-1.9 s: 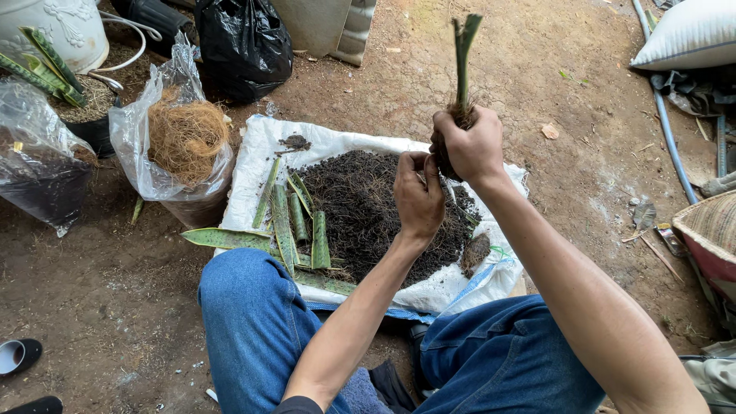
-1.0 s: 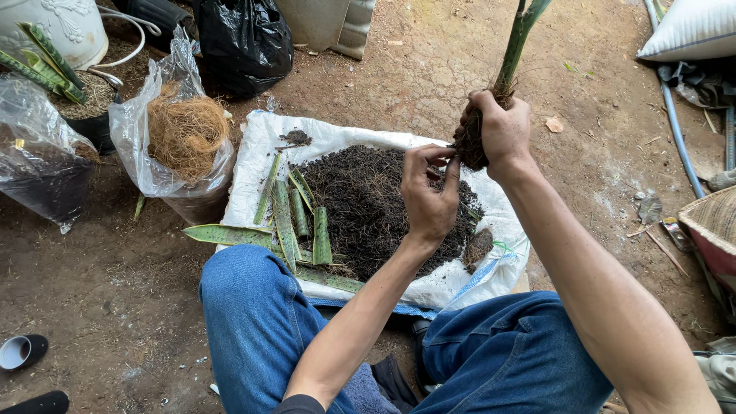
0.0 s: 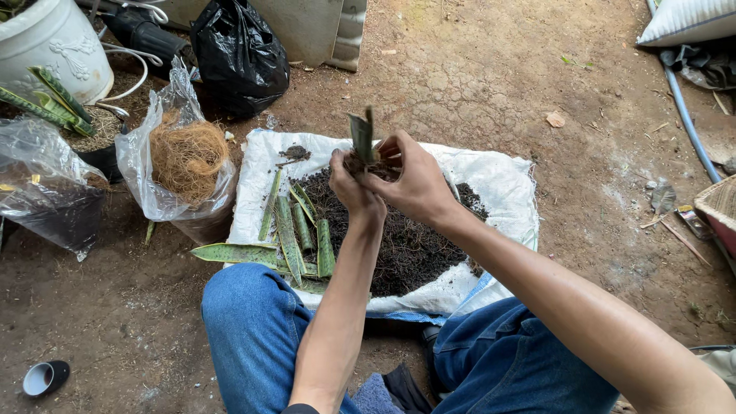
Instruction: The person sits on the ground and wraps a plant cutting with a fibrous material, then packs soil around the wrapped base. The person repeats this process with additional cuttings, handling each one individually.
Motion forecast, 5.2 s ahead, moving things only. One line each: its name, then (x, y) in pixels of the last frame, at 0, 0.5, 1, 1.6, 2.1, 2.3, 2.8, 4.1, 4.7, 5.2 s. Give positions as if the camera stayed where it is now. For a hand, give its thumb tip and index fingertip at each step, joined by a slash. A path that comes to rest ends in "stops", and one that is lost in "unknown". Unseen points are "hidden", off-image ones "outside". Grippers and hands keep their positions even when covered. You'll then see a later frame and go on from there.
snake plant cutting with fiber-wrapped soil base: (366, 160) (389, 157) (395, 144) (406, 130) (388, 142) (388, 143) stops
left hand: (333, 156)/(356, 158) (384, 154)/(403, 157) (377, 156)/(399, 152) (388, 160)/(410, 153) (379, 163)/(404, 150) (381, 162)/(403, 150) (393, 162)/(412, 155) stops
right hand: (361, 183)/(380, 156) (378, 175)/(377, 164) (382, 164)/(387, 158) (400, 146)/(410, 152) (386, 159)/(392, 153) (386, 159)/(392, 153) (384, 161)/(391, 153) (388, 165)/(391, 148) stops

